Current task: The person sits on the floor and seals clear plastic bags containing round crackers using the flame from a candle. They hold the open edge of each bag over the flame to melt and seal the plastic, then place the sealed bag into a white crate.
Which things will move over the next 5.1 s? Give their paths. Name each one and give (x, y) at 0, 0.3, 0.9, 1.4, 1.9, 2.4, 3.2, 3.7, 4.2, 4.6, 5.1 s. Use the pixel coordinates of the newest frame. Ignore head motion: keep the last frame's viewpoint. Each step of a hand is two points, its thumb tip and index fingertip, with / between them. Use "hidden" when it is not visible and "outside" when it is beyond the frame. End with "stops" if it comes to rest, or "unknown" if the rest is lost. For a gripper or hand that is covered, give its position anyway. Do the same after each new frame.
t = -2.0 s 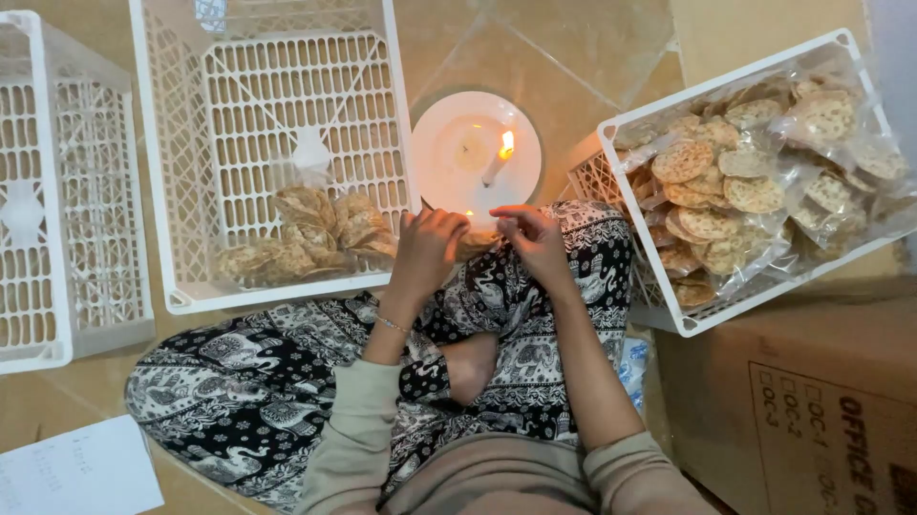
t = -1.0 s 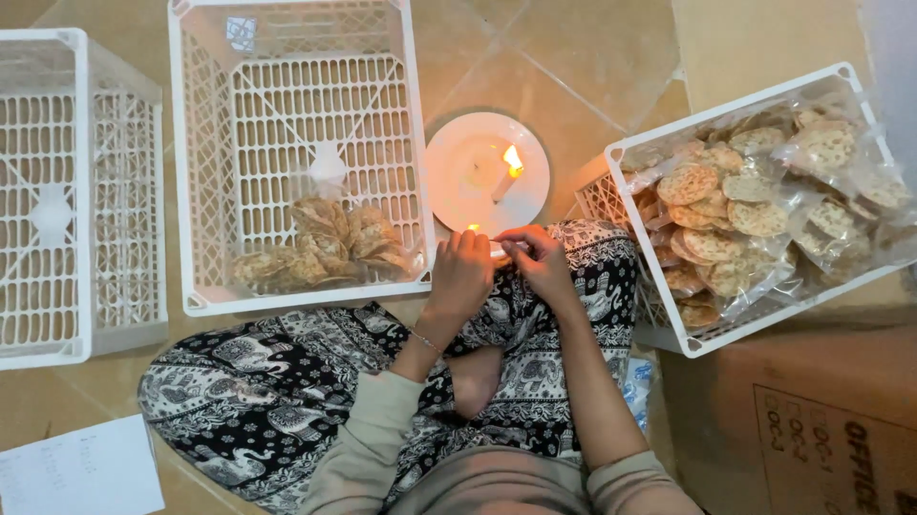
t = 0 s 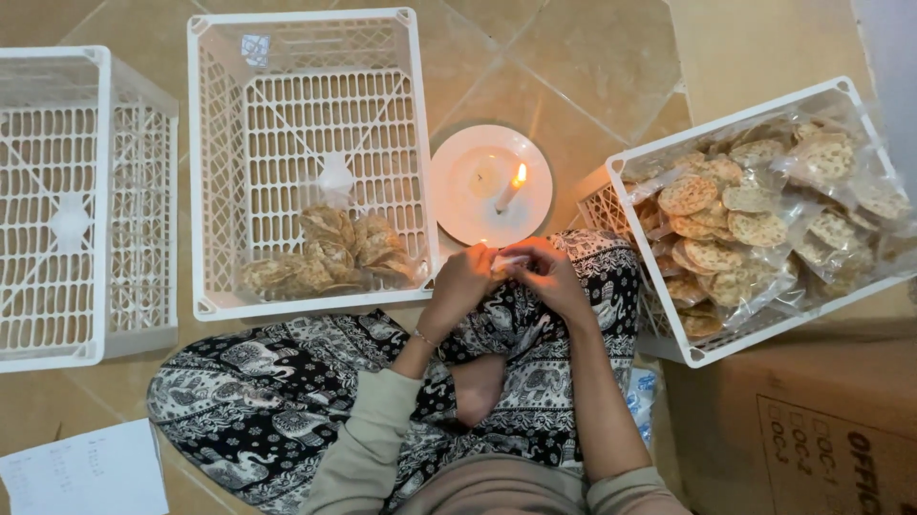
clear plastic bag of round crackers: (504, 269) (505, 270) (505, 266) (499, 266) (502, 268) (509, 272) (524, 297) (539, 309) (532, 302) (525, 302) (521, 300)
left hand: (499, 251)/(493, 273) (495, 252)/(492, 262) (496, 253)/(491, 271) (499, 249)/(494, 264) (499, 249)/(495, 265) (506, 257)/(500, 274) (524, 312)/(517, 297) (539, 300)/(538, 292) (532, 290)/(525, 287) (526, 286)/(524, 285) (523, 276)/(520, 271)
right hand: (502, 271)/(501, 256) (503, 268)/(500, 256) (515, 256)/(506, 253) (511, 263)/(511, 241) (512, 258)/(507, 245) (518, 272)/(513, 251) (535, 295)/(530, 292) (553, 296)/(548, 295) (543, 291)/(541, 282) (534, 287)/(534, 288) (552, 261)/(545, 272)

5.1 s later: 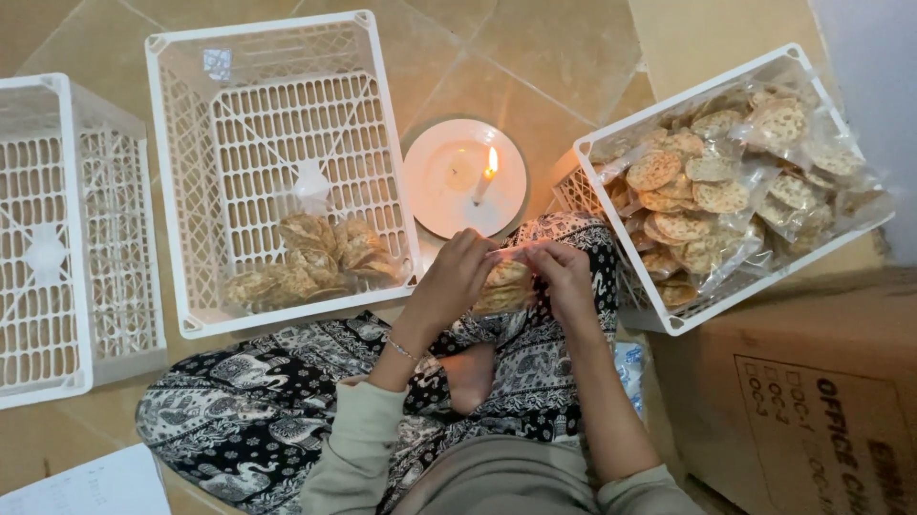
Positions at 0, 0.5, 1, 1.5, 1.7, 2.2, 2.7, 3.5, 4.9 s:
clear plastic bag of round crackers: (503, 283) (495, 278) (493, 272) (492, 270) (491, 268) (486, 251) (467, 233) (467, 227) (474, 221)
left hand: (502, 259)/(499, 255) (490, 252)/(484, 246) (467, 241)/(460, 236) (453, 235)/(465, 246) (449, 231)/(463, 242) (447, 216)/(446, 221) (425, 194)/(428, 202) (423, 193)/(426, 198) (432, 182)/(439, 187)
right hand: (530, 243)/(525, 254) (517, 246)/(511, 252) (523, 234)/(514, 241) (523, 231)/(513, 237) (523, 230)/(509, 238) (511, 209)/(500, 216) (486, 186)/(478, 194) (487, 182)/(478, 191) (499, 176)/(486, 190)

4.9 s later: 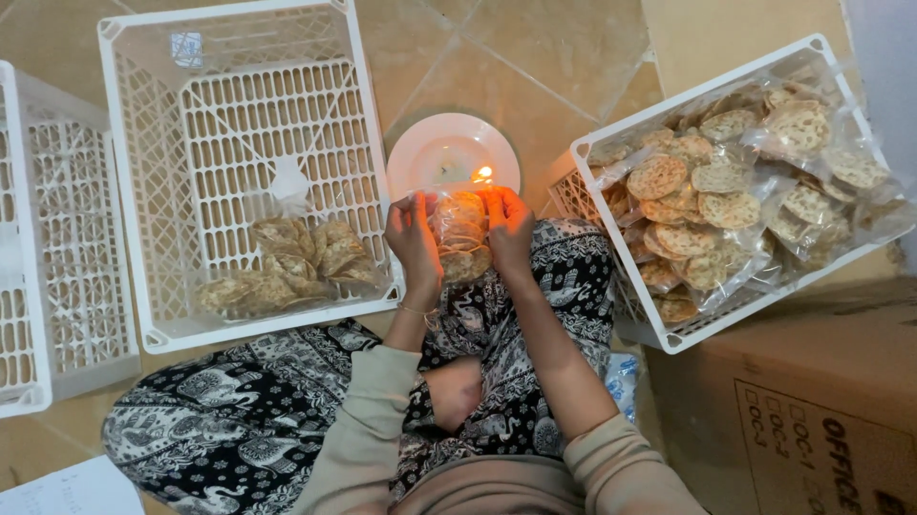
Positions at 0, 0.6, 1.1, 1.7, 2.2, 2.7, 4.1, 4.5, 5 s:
left hand: (416, 192)/(424, 197) (419, 192)/(425, 196) (419, 190)/(426, 196) (414, 194)/(418, 200) (424, 188)/(432, 195) (433, 184)/(439, 193) (415, 184)/(421, 194) (421, 184)/(428, 192) (436, 183)/(440, 185)
right hand: (488, 187)/(474, 201) (495, 187)/(480, 200) (497, 189)/(481, 195) (492, 192)/(476, 195) (504, 190)/(488, 196) (508, 189)/(493, 197) (493, 188)/(478, 198) (500, 187)/(486, 199) (512, 191)/(500, 203)

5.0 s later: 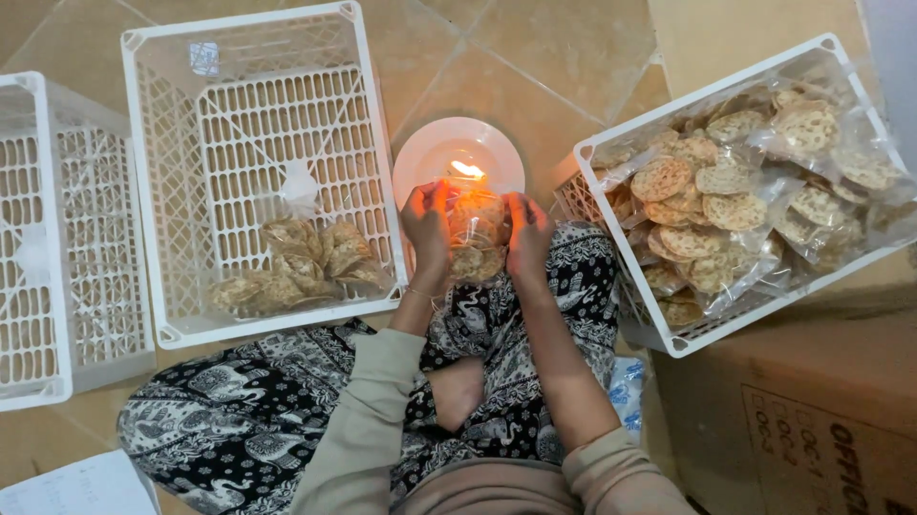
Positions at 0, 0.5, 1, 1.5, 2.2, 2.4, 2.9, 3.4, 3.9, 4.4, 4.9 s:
clear plastic bag of round crackers: (476, 235) (476, 234) (469, 233) (467, 232) (464, 249) (464, 249) (464, 247) (468, 252) (467, 249) (468, 243) (469, 239)
left hand: (440, 183)/(445, 185) (439, 182)/(442, 184) (430, 181)/(435, 188) (429, 182)/(433, 189) (432, 212)/(438, 216) (435, 215)/(441, 221) (440, 216)/(444, 224) (449, 220)/(455, 228) (438, 211)/(446, 220) (450, 189)/(451, 195) (456, 188)/(458, 186)
right hand: (515, 191)/(503, 202) (512, 191)/(501, 204) (506, 188)/(495, 195) (507, 191)/(494, 199) (507, 221)/(504, 215) (517, 223)/(521, 198) (487, 232)/(499, 201) (484, 227)/(489, 220) (495, 225)/(501, 202) (509, 216)/(506, 213) (508, 200)/(503, 206)

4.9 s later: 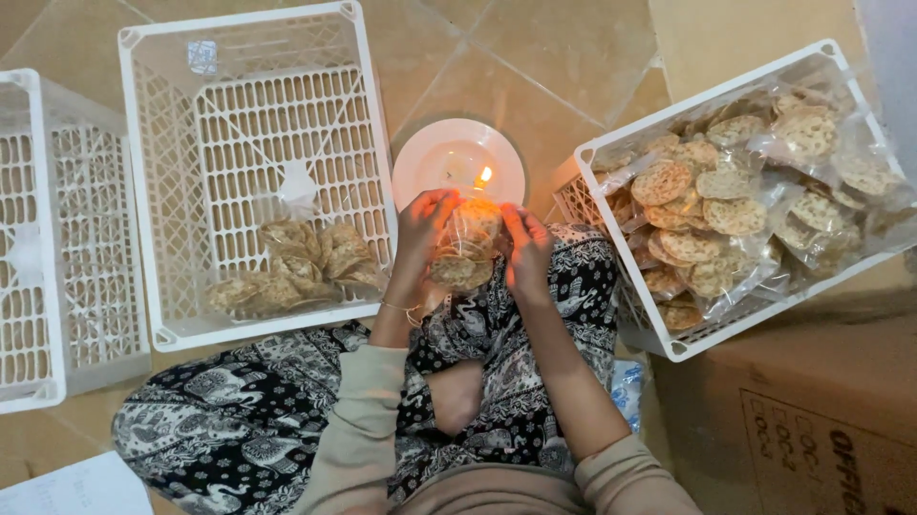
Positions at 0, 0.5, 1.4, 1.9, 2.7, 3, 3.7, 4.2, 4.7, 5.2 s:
right hand: (506, 206)/(501, 212) (501, 196)/(494, 205) (505, 198)/(493, 199) (504, 192)/(493, 193) (517, 201)/(512, 198) (518, 201)/(511, 202) (514, 195)/(504, 198) (518, 197)/(509, 198) (526, 204)/(516, 203) (532, 210)/(522, 206)

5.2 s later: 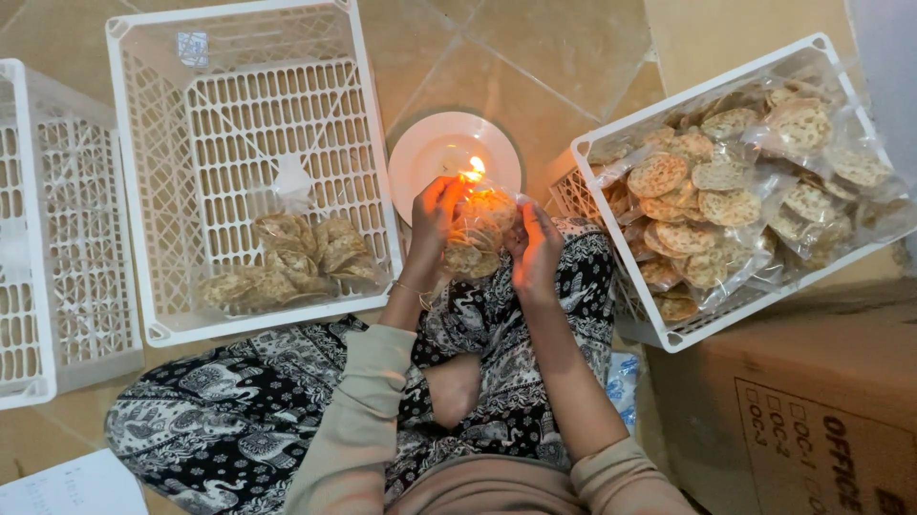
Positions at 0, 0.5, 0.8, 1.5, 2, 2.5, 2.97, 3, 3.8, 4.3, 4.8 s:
clear plastic bag of round crackers: (480, 233) (484, 235) (488, 238) (482, 237) (479, 234) (474, 230) (469, 227) (468, 228) (460, 230) (460, 243) (461, 252)
left hand: (462, 182)/(469, 192) (476, 183)/(481, 191) (479, 188)/(487, 194) (472, 186)/(478, 194) (464, 180)/(472, 188) (458, 178)/(467, 187) (448, 176)/(459, 182) (448, 176)/(458, 182) (435, 178)/(446, 185) (432, 208)/(448, 213) (446, 221)/(457, 225)
right hand: (530, 204)/(519, 201) (537, 212)/(525, 209) (544, 217)/(529, 213) (537, 212)/(523, 207) (531, 206)/(520, 202) (524, 199)/(509, 197) (518, 196)/(506, 194) (517, 196)/(506, 194) (507, 190)/(495, 190) (496, 220)/(496, 202) (468, 238)/(478, 217)

